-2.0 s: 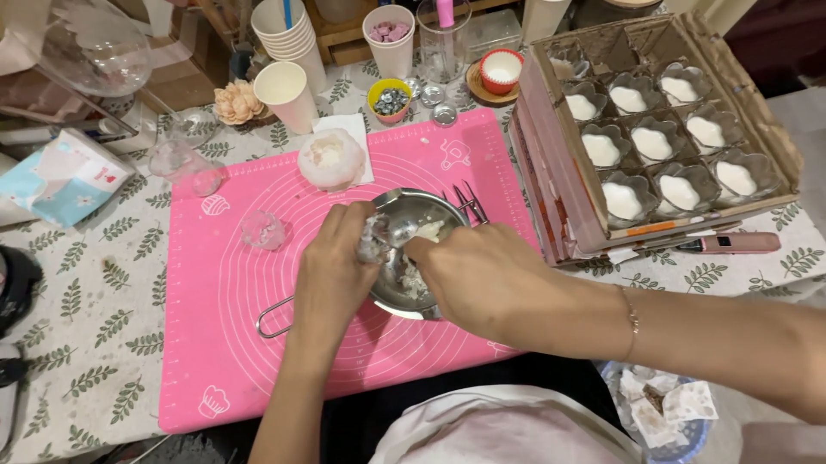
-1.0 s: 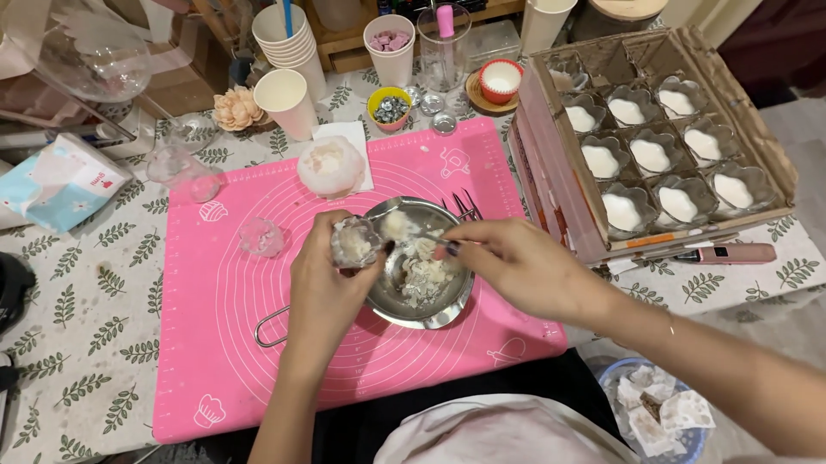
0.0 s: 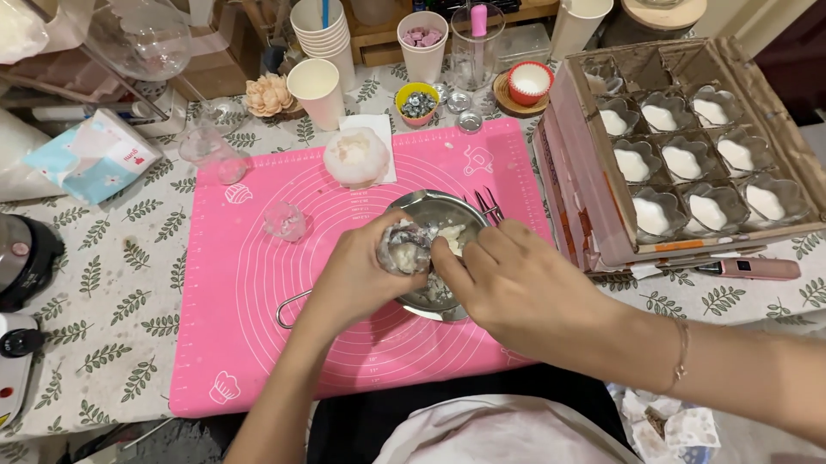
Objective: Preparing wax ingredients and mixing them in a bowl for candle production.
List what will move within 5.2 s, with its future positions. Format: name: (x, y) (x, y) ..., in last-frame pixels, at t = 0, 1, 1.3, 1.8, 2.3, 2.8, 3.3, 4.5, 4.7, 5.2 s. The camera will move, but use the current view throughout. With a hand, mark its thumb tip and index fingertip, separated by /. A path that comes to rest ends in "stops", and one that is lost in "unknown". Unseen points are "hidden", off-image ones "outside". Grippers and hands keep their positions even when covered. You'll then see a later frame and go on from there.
small clear glass candle holder: (404, 249) (409, 247) (410, 240) (399, 231) (406, 233) (393, 226) (391, 217) (393, 227) (398, 222) (392, 232)
left hand: (427, 278)/(416, 236) (409, 275)/(422, 230) (409, 263)/(423, 221) (418, 237)/(396, 217) (411, 238)/(398, 211) (411, 242)/(398, 213) (415, 231)/(383, 188) (416, 247)/(397, 202) (414, 238)/(391, 201) (408, 250)/(404, 209)
right hand: (484, 286)/(444, 239) (460, 240)/(452, 233) (458, 240)/(450, 229) (474, 272)/(454, 230) (465, 265)/(464, 251) (464, 230)/(447, 226) (459, 267)/(439, 219) (463, 252)/(439, 231) (457, 277)/(444, 230) (454, 257)/(443, 245)

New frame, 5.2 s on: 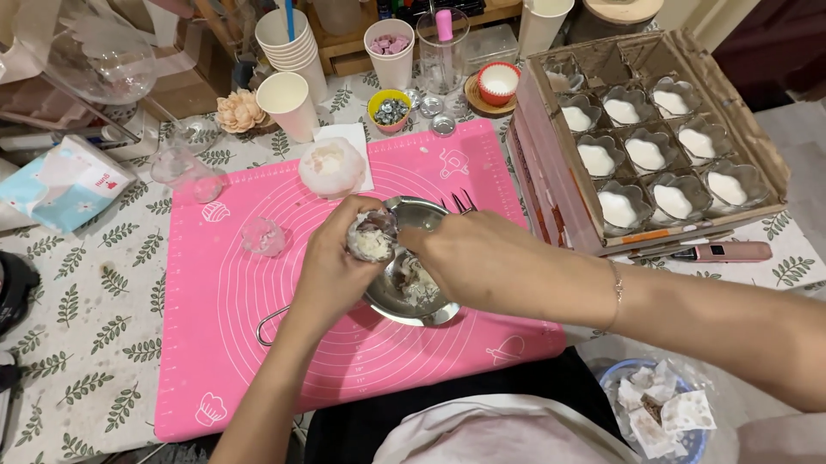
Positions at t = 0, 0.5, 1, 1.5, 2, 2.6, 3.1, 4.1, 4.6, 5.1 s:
small clear glass candle holder: (372, 237) (392, 244) (377, 240) (376, 247) (360, 243) (377, 253) (372, 248) (380, 233) (378, 226) (378, 233)
metal spoon with dark handle: hidden hidden (426, 246) (426, 248) (426, 249) (416, 254) (400, 250) (410, 246) (410, 245) (408, 251)
left hand: (389, 254)/(382, 214) (378, 260)/(392, 210) (380, 268)/(381, 216) (381, 282)/(392, 231) (372, 273)/(381, 221) (391, 276)/(392, 230) (387, 268)/(394, 229) (393, 257)/(394, 214) (393, 238)/(384, 200) (385, 241)/(376, 206)
right hand: (433, 259)/(422, 247) (449, 252)/(435, 237) (500, 282)/(460, 243) (437, 250)/(425, 230) (493, 284)/(460, 247) (459, 284)/(448, 253) (425, 262)/(416, 255) (445, 254)/(430, 250) (433, 260)/(419, 256) (431, 263)/(413, 266)

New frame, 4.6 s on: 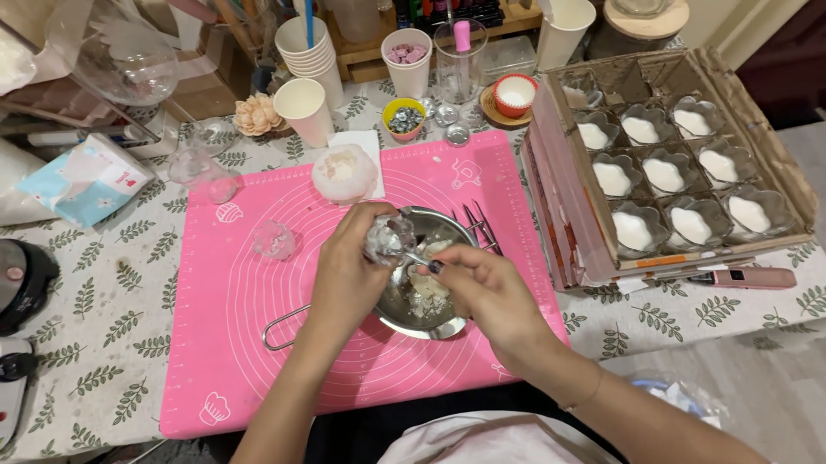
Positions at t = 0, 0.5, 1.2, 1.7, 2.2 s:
metal spoon with dark handle: (419, 259) (417, 265) (436, 263) (460, 259) (456, 264)
left hand: (402, 252)/(395, 214) (394, 254)/(387, 220) (381, 257)/(373, 224) (369, 267)/(386, 215) (374, 254)/(395, 211)
right hand: (442, 275)/(428, 270) (440, 278)/(422, 280) (457, 283)/(438, 276) (499, 291)/(485, 261) (483, 295)/(472, 266)

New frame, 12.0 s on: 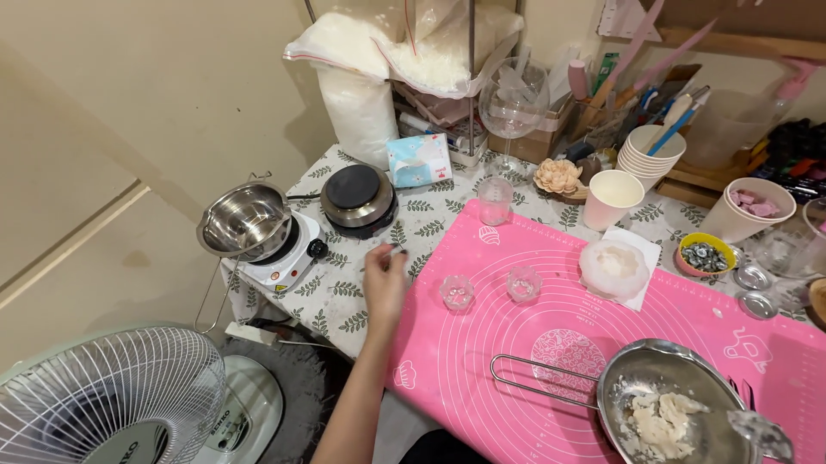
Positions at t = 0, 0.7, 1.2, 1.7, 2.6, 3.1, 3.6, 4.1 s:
metal spoon with dark handle: hidden hidden (592, 325) (503, 260) (561, 249) (582, 253) (658, 297) hidden
blue and white tissue pack: (418, 160) (418, 160) (418, 160) (418, 160) (418, 160) (418, 160) (420, 160) (425, 122)
left hand: (394, 251)/(388, 245) (426, 227)/(420, 219) (426, 233)/(421, 227) (425, 228)/(420, 217) (430, 235)/(423, 223) (431, 231)/(419, 217) (431, 189)/(429, 154) (429, 147)/(428, 137)

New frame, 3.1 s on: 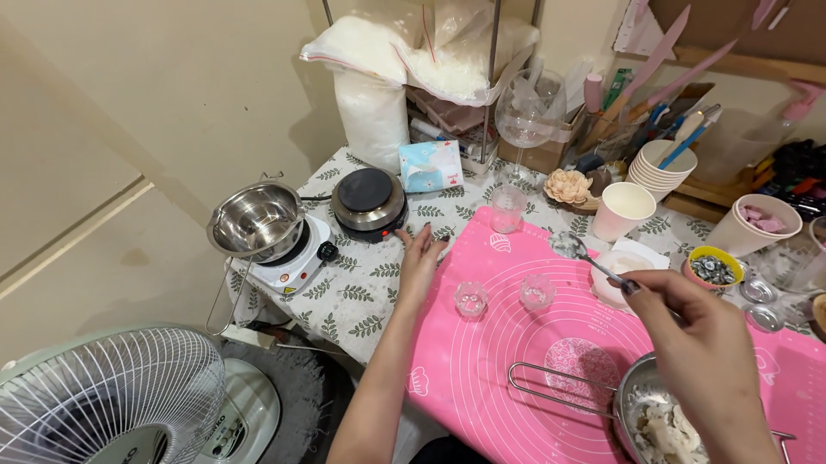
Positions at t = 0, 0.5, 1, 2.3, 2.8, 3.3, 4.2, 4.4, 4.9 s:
small clear glass candle holder: (470, 299) (470, 299) (470, 299) (436, 271) (354, 184) stops
metal spoon with dark handle: (599, 267) (671, 314) hidden (734, 387) hidden hidden outside outside (690, 426)
blue and white tissue pack: (430, 165) (432, 166) (437, 129) (446, 158) stops
left hand: (439, 238)/(426, 223) (441, 196)/(441, 160) (440, 154)/(439, 143) (456, 285)/(423, 234) (363, 192)/(340, 154) (383, 192)/(359, 153) (689, 445)/(681, 428) (631, 388)/(642, 367) (509, 290)/(505, 259)
right hand: (635, 295)/(628, 287) (720, 357)/(709, 337) unknown

